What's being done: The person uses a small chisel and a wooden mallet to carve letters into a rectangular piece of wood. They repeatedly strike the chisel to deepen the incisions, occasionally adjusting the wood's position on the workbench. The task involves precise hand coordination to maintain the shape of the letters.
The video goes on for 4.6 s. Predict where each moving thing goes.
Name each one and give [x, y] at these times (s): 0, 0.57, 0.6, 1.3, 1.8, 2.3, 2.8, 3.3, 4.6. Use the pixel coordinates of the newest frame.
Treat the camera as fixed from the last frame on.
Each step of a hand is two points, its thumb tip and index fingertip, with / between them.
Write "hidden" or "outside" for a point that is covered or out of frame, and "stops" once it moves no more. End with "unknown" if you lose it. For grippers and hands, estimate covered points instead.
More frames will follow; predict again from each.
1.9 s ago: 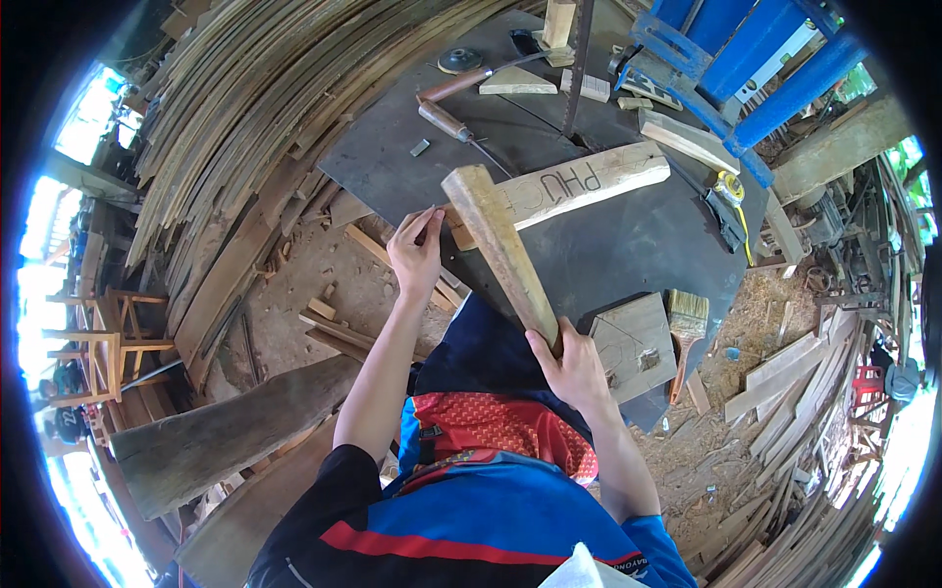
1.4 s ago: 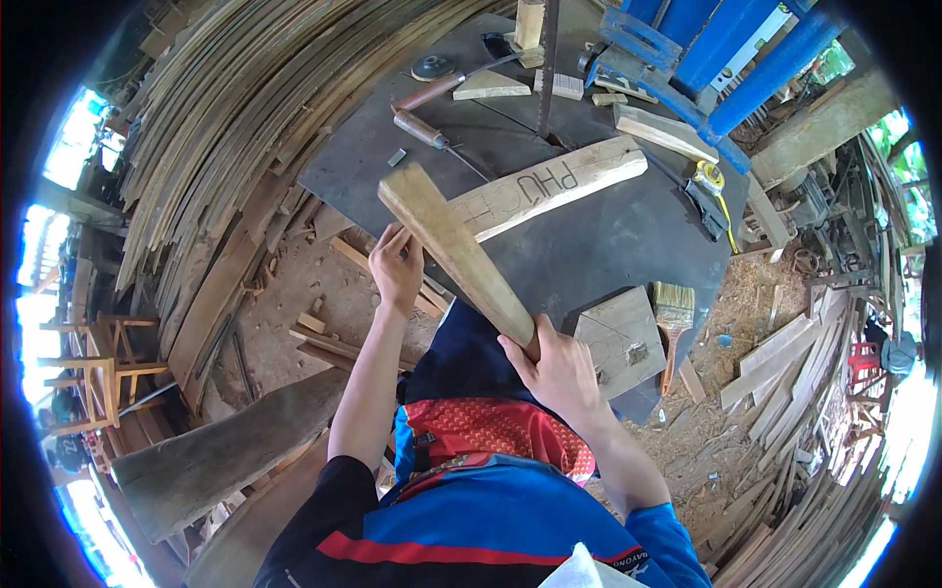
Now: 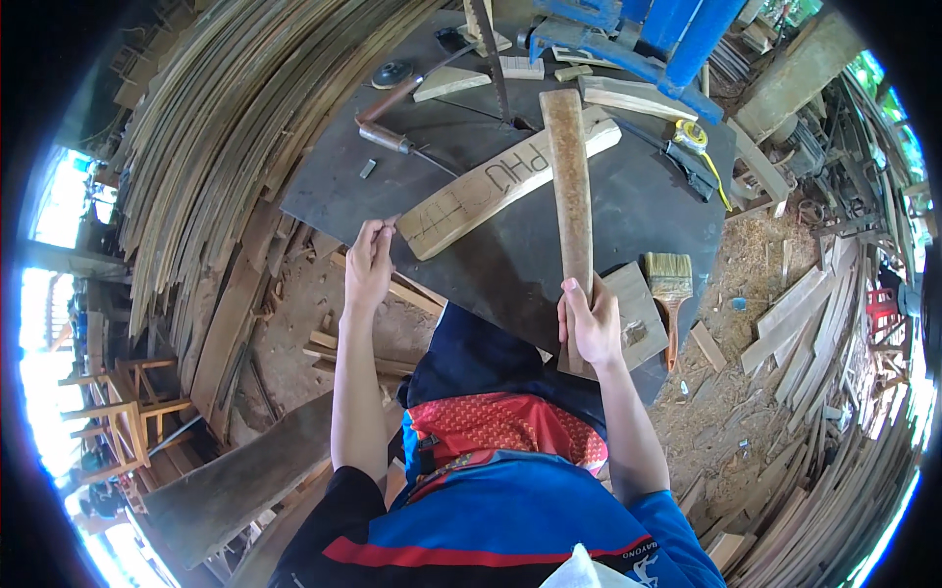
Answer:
long wooden mallet stick: [574, 220] [591, 223] [591, 221] [582, 222] [580, 222] [579, 221] [550, 220] [539, 259] [564, 259]
rectangular wooden plank with letters: [508, 178] [537, 207] stops
small thin metal chisel: [393, 219] [453, 247] [461, 244] [499, 220] [502, 222] [503, 222] [502, 224] hidden [502, 222]
left hand: [387, 230]/[389, 231] [448, 256]/[446, 249] [456, 254]/[455, 246] [492, 225]/[495, 217] stops

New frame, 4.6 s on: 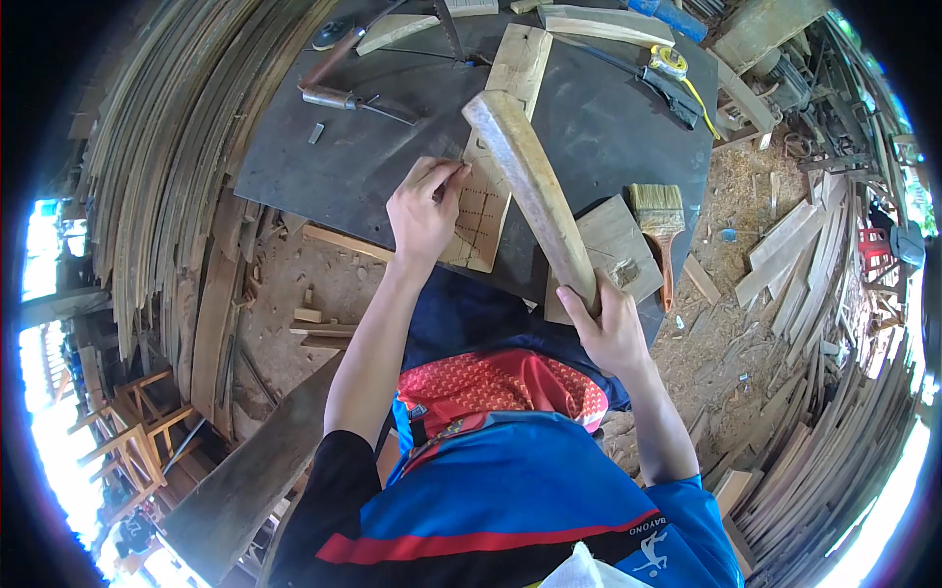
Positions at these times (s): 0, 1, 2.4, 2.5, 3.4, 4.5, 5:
right hand: [562, 291]/[580, 284] [564, 282]/[569, 291] [561, 310]/[581, 303] [570, 306]/[585, 306] [566, 305]/[595, 298] [566, 285]/[580, 289] [562, 302]/[595, 293]

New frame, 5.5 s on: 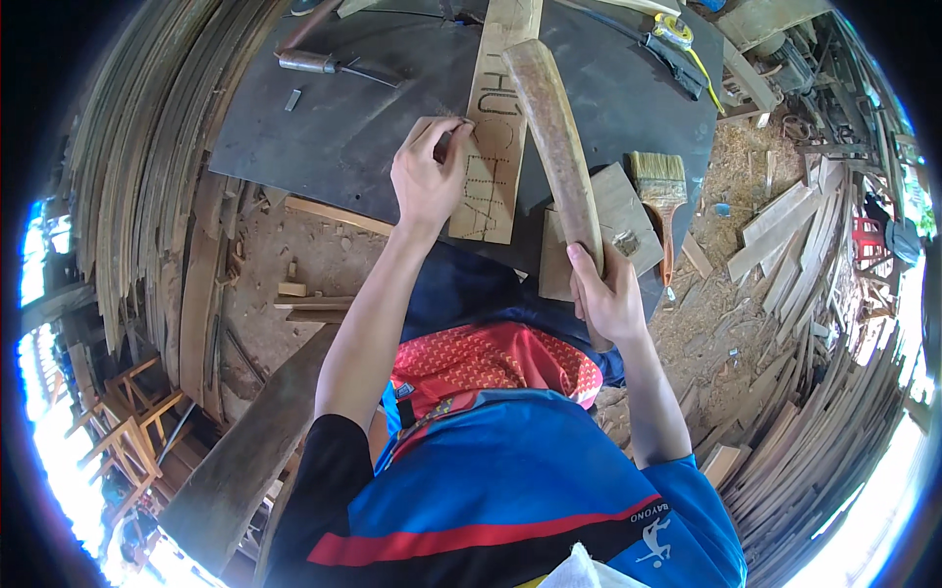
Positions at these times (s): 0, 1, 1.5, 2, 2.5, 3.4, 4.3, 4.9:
long wooden mallet stick: [567, 169] [535, 161] [543, 146] [575, 157] [562, 161] [526, 166] [537, 157] [535, 171]
right hand: [571, 245]/[569, 259] [566, 260]/[581, 257] [572, 264]/[603, 253] [581, 241]/[576, 257] [574, 242]/[570, 254] [560, 268]/[592, 261] [566, 253]/[581, 251] [568, 259]/[591, 251]

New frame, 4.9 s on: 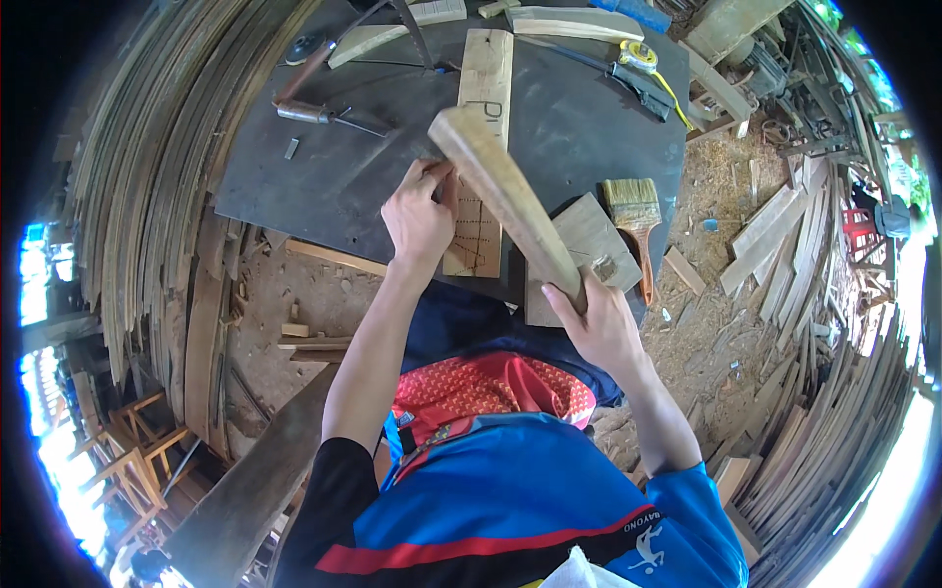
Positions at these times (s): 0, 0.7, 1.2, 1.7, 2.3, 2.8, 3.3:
long wooden mallet stick: [514, 204] [547, 198] [528, 186] [518, 192] [557, 193] [520, 190] [531, 192]
left hand: [448, 169]/[449, 164] [456, 164]/[452, 157] [455, 163]/[453, 156] [456, 173]/[453, 162] [459, 157]/[456, 152] stops
right hand: [549, 284]/[572, 275] [558, 263]/[558, 282] [558, 276]/[571, 272] [553, 285]/[586, 276] [567, 264]/[565, 281] [548, 283]/[559, 277] [553, 278]/[558, 276]

